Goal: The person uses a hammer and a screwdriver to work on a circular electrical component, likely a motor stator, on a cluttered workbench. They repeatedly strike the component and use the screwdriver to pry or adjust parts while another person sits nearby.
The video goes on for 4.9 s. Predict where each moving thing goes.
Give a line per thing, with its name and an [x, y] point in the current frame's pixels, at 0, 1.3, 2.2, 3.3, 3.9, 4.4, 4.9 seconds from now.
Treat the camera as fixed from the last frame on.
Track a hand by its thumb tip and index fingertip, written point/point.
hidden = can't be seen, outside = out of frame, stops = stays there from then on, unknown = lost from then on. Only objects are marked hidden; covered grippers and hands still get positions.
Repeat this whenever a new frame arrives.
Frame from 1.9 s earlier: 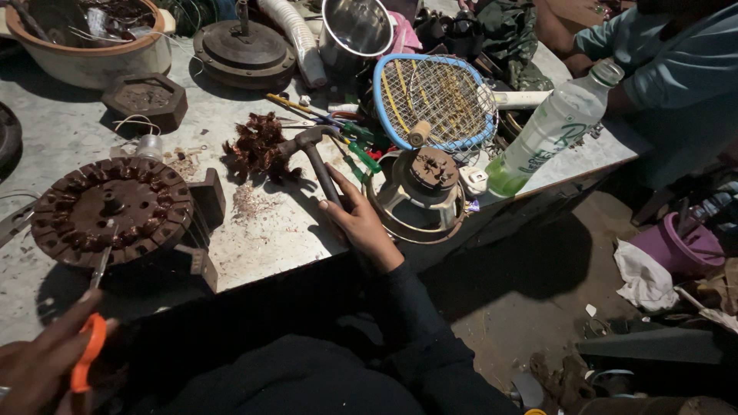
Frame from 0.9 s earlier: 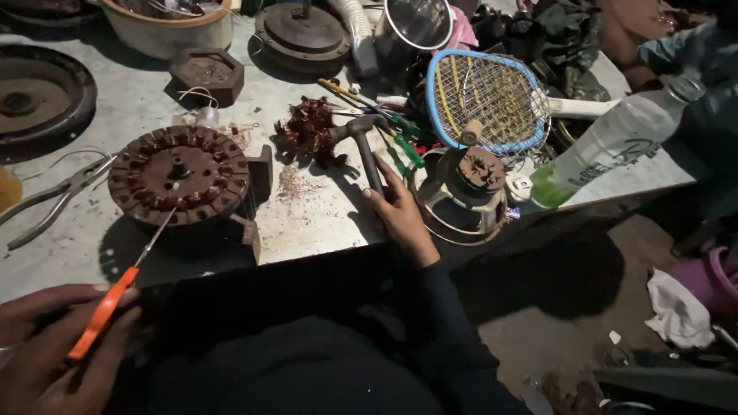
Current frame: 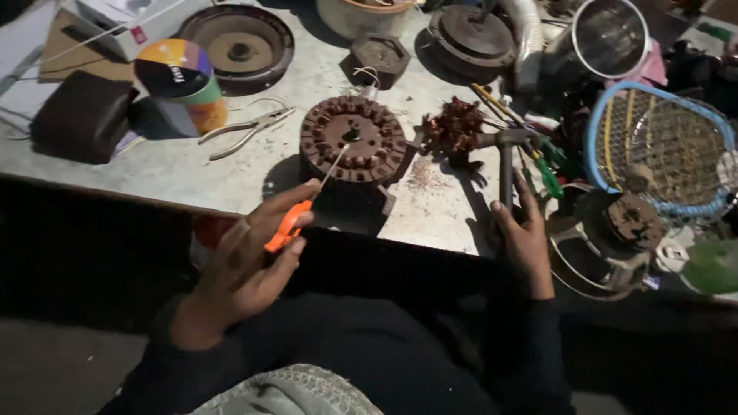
orange-handled scissors: [306, 205] [317, 204] [278, 201] [315, 211] [313, 208] [306, 208] [326, 210]
left hand: [302, 244]/[298, 210] [307, 258]/[318, 222] [264, 235]/[272, 212] [323, 229]/[312, 207] [318, 215]/[299, 183] [321, 218]/[307, 196] [323, 255]/[326, 202]

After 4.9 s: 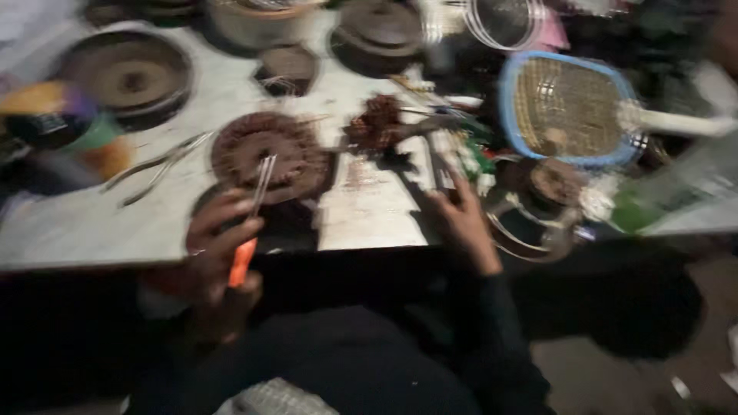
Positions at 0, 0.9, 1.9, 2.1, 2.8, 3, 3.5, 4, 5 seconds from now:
orange-handled scissors: [249, 234] [238, 232] [246, 236] [245, 240] [203, 197] [162, 208] [206, 223] [215, 221] [209, 233]
left hand: [252, 282]/[249, 225] [246, 282]/[238, 237] [243, 278]/[231, 255] [249, 280]/[233, 252] [169, 243]/[162, 235] [121, 226]/[135, 218] [187, 239]/[174, 210] [197, 247]/[183, 222] [154, 304]/[187, 235]

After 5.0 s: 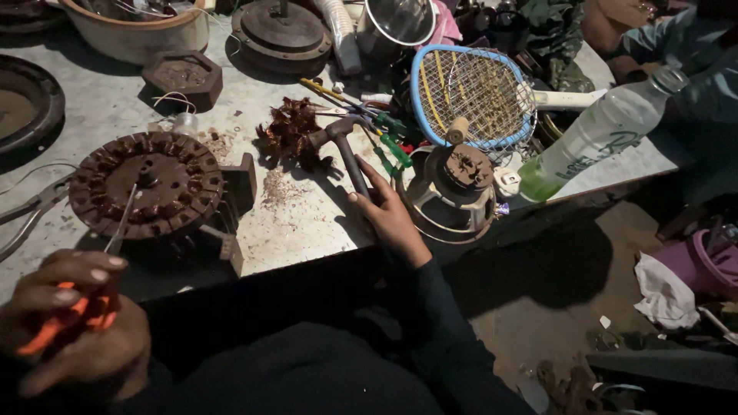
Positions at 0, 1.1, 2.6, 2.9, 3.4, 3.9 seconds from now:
orange-handled scissors: [101, 282] [91, 268] [92, 271] [91, 282] [100, 277] [84, 273]
claw hammer: [356, 178] [358, 176] [259, 204] [221, 202] [239, 174] [234, 154]
left hand: [35, 382]/[73, 289] [95, 287]/[91, 282] [50, 324]/[82, 273] [53, 320]/[89, 274] [33, 322]/[78, 274] [11, 355]/[50, 285]
right hand: [350, 198]/[359, 161] [352, 199]/[361, 161] [272, 249]/[258, 187] [252, 245]/[224, 189] [260, 230]/[237, 157] [232, 251]/[197, 194]

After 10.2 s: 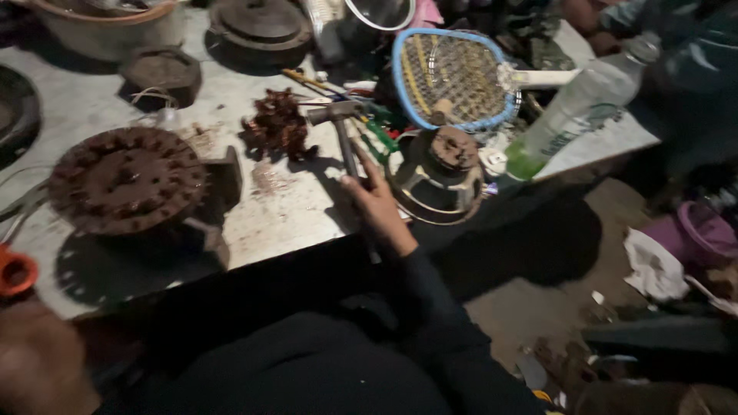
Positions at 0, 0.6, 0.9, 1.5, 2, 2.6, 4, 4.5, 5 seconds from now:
orange-handled scissors: [12, 265] outside [33, 317] [83, 315] [88, 308] [125, 323] [99, 272] [54, 284] outside
claw hammer: [351, 165] [351, 169] [351, 167] [351, 169] [349, 170] [353, 169] [341, 178] [343, 178] [328, 179]
left hand: [9, 290]/outside outside [36, 343]/[17, 342] [98, 352]/[120, 336] [121, 348]/[132, 323] [154, 394]/[176, 353] [107, 338]/[92, 311] unknown
right hand: [346, 183]/[356, 151] [344, 186]/[351, 149] [347, 188]/[354, 148] [346, 190]/[354, 150] [345, 192]/[354, 153] [346, 192]/[360, 162] [335, 198]/[344, 160] [335, 199]/[344, 157] [328, 205]/[335, 166]

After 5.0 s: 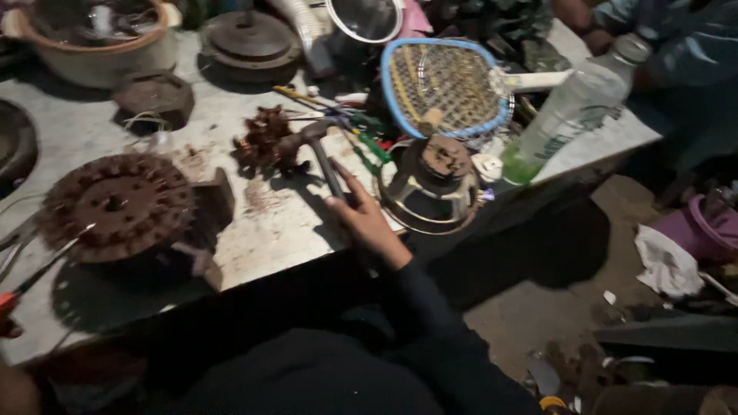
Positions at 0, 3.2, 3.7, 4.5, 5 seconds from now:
orange-handled scissors: [14, 299] hidden hidden [42, 303] [75, 285]
claw hammer: [332, 181] [353, 181] [352, 180] [359, 168] [355, 180]
right hand: [333, 205]/[339, 168] [347, 200]/[353, 160] [346, 200]/[354, 159] [353, 192]/[365, 163] [351, 200]/[356, 161]

